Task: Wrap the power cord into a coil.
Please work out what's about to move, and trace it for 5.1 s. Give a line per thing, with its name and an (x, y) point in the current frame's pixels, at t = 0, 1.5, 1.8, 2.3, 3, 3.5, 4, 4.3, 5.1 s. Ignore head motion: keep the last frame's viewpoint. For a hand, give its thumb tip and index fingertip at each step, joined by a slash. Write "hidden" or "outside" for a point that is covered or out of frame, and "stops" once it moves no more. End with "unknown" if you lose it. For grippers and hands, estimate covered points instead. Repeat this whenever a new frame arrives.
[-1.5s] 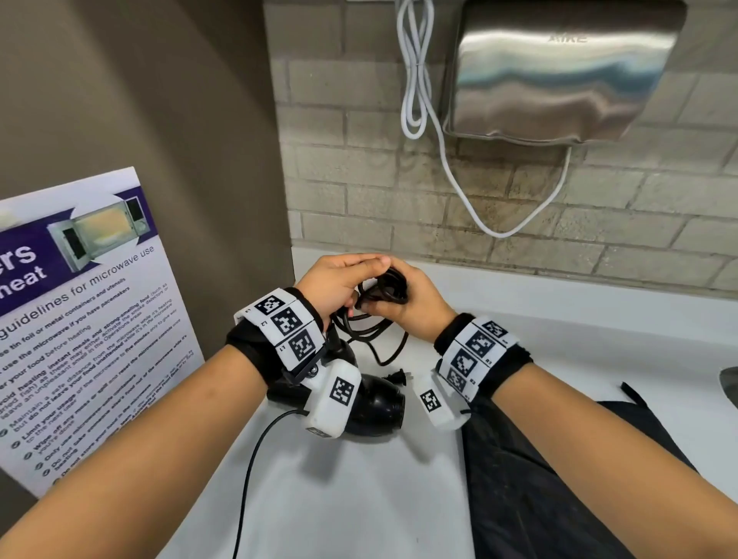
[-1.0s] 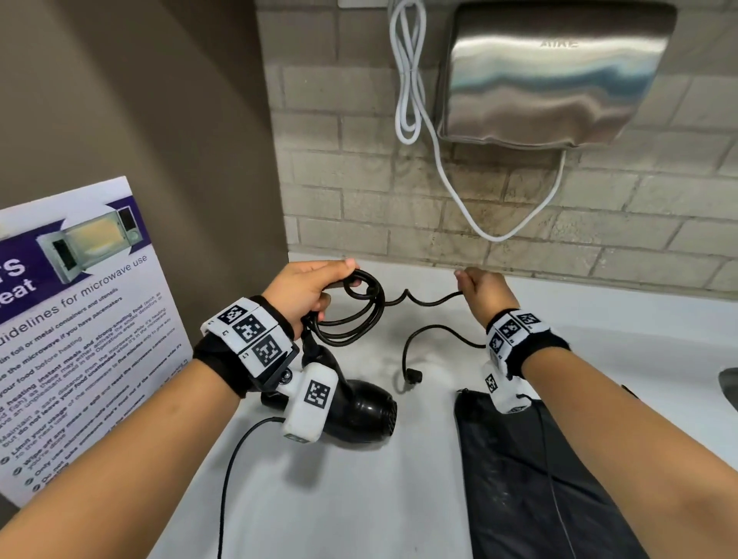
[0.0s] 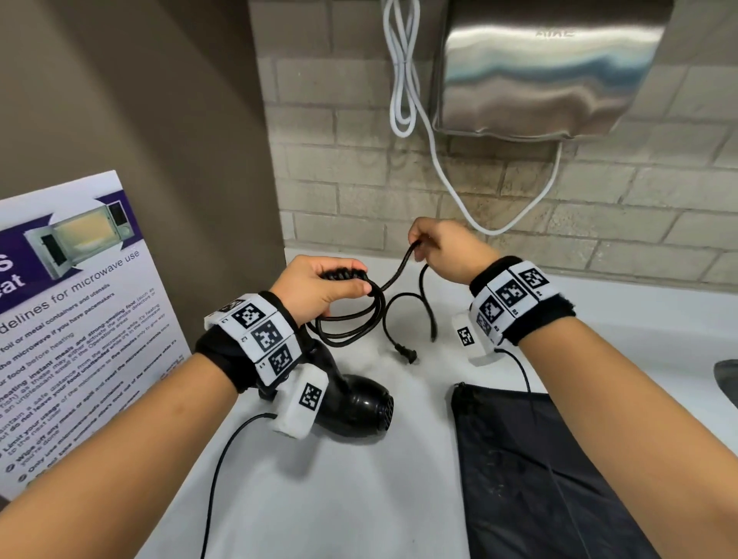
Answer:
black power cord: (363, 309) (366, 304) (364, 293) (371, 297) (368, 288) (381, 282) (376, 284) (370, 285) (364, 280)
black hair dryer: (338, 399) (338, 402) (340, 401) (341, 400) (344, 400) (352, 404) (352, 403) (349, 404) (345, 400)
left hand: (368, 283)/(368, 267) (380, 274)/(386, 259) (370, 262)/(376, 255) (375, 265)/(379, 260) (356, 251)/(360, 243) (363, 246)/(375, 242) (360, 244)/(373, 240) (348, 246)/(361, 241) (344, 236)/(359, 233)
right hand: (425, 248)/(409, 251) (380, 240)/(389, 247) (431, 217)/(410, 228) (433, 357)/(428, 340) (413, 279)/(410, 273) (373, 269)/(394, 254) (376, 293)/(355, 252) (358, 281)/(355, 249) (388, 300)/(358, 275)

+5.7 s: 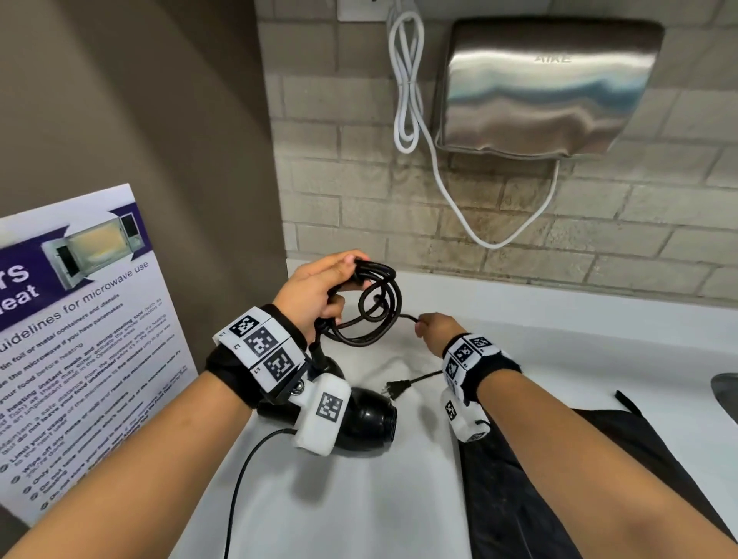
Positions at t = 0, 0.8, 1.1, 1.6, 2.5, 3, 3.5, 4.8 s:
left hand: (350, 259)/(368, 259) (359, 260)/(379, 265) (373, 264)/(375, 265) (380, 281)/(382, 265) (383, 284)/(379, 269) (386, 280)/(384, 270) (387, 274)/(388, 248) (380, 270)/(384, 253)
right hand: (419, 326)/(416, 336) (389, 283)/(377, 280) (419, 300)/(415, 302) (377, 314)/(369, 315) (417, 254)/(414, 256) (397, 311)/(399, 318) (397, 243)/(392, 251) (428, 386)/(418, 369)

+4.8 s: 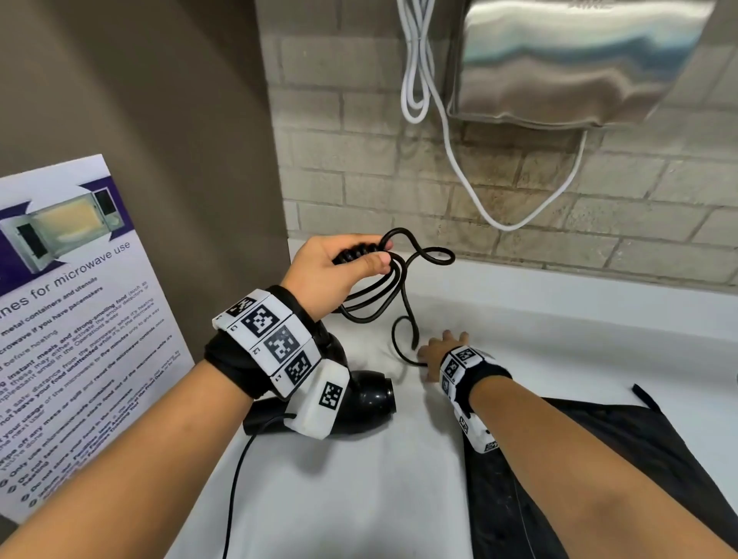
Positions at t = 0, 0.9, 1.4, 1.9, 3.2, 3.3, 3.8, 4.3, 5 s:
black power cord: (383, 286) (376, 267) (390, 271) (380, 280) (384, 274) (387, 276) (376, 271) (380, 288) (379, 278)
black hair dryer: (348, 401) (355, 408) (317, 423) (348, 414) (348, 414) (349, 412) (342, 417) stops
left hand: (381, 254)/(386, 235) (359, 226)/(364, 218) (385, 239)/(397, 231) (365, 239)/(378, 230) (361, 235)/(382, 230) (364, 231)/(383, 222) (354, 226)/(372, 213) (361, 240)/(380, 239) (361, 230)/(377, 222)
right hand: (433, 374)/(423, 357) (415, 260)/(427, 251) (385, 258)/(390, 235) (442, 297)/(446, 305) (447, 307)/(444, 305) (428, 311)/(411, 290) (363, 318)/(346, 309) (438, 298)/(432, 293) (396, 324)/(360, 288)

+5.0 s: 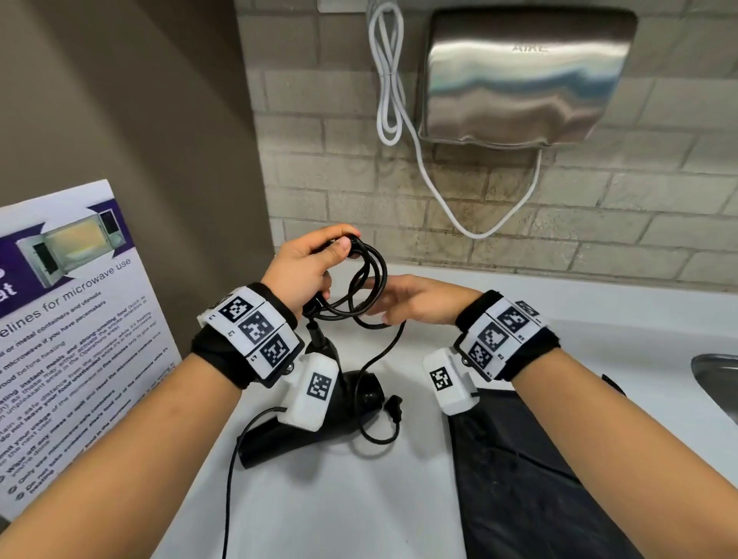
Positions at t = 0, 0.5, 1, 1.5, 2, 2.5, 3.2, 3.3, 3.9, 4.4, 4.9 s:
black power cord: (363, 282) (361, 294) (363, 294) (369, 301) (370, 295) (365, 294) (361, 276) (361, 273) (376, 272) (369, 286) (367, 282)
left hand: (346, 240)/(360, 232) (336, 241)/(349, 246) (352, 258)/(361, 252) (381, 263)/(382, 247) (373, 257)/(377, 250) (367, 257)/(372, 241) (350, 236)/(352, 226) (350, 232)/(353, 226) (372, 248)/(381, 246) (357, 236)/(369, 237) (350, 238)/(366, 239)
right hand: (381, 324)/(347, 294) (373, 291)/(364, 292) (375, 256)/(374, 262) (386, 235)/(380, 239) (435, 270)/(417, 243) (412, 399)/(403, 405) (390, 267)/(395, 255) (372, 274)/(378, 256) (358, 270)/(361, 235) (424, 307)/(433, 320) (346, 302)/(335, 289)

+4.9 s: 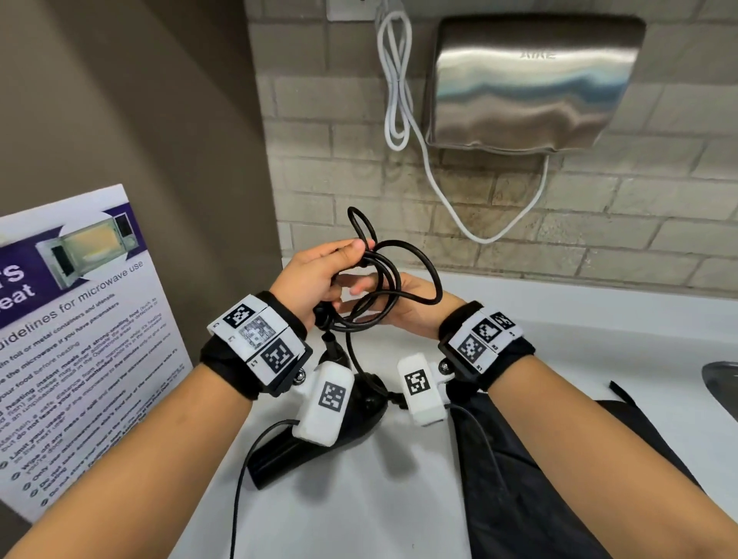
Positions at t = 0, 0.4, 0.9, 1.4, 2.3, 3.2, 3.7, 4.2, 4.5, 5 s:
black power cord: (375, 286) (380, 289) (371, 290) (369, 291) (363, 284) (360, 283) (357, 283) (354, 286) (353, 290) (362, 300)
left hand: (358, 242)/(374, 243) (364, 249)/(380, 253) (356, 246)/(370, 249) (357, 250)/(368, 243) (357, 250)/(361, 228) (353, 237)/(358, 231) (351, 238)/(356, 236) (347, 244)/(349, 240) (344, 244)/(350, 243) (348, 248)/(356, 251)
right hand: (354, 305)/(343, 293) (371, 284)/(368, 283) (353, 304)/(356, 297) (403, 297)/(404, 291) (378, 236)/(359, 231) (381, 232)/(376, 219) (349, 276)/(367, 251) (347, 308)/(334, 275) (350, 306)/(339, 284) (367, 307)/(356, 297)

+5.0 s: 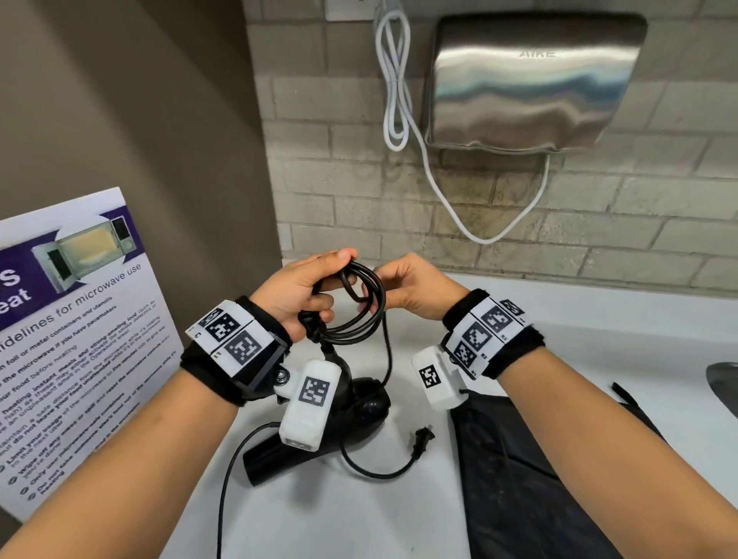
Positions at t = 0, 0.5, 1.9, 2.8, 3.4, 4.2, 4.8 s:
black power cord: (360, 302) (355, 293) (358, 296) (367, 285) (365, 279) (367, 288) (364, 296)
black hair dryer: (334, 426) (334, 421) (330, 430) (326, 443) (329, 440) (330, 443) (328, 448)
left hand: (345, 250)/(353, 253) (360, 259)/(357, 244) (369, 262)/(367, 242) (371, 258)/(378, 250) (352, 245)/(358, 242) (353, 244)/(367, 244) (360, 247)/(375, 248)
right hand: (365, 309)/(354, 299) (374, 262)/(370, 269) (372, 223)/(373, 225) (411, 386)/(406, 390) (404, 251)/(401, 248) (408, 288)/(402, 292) (350, 325)/(331, 298)

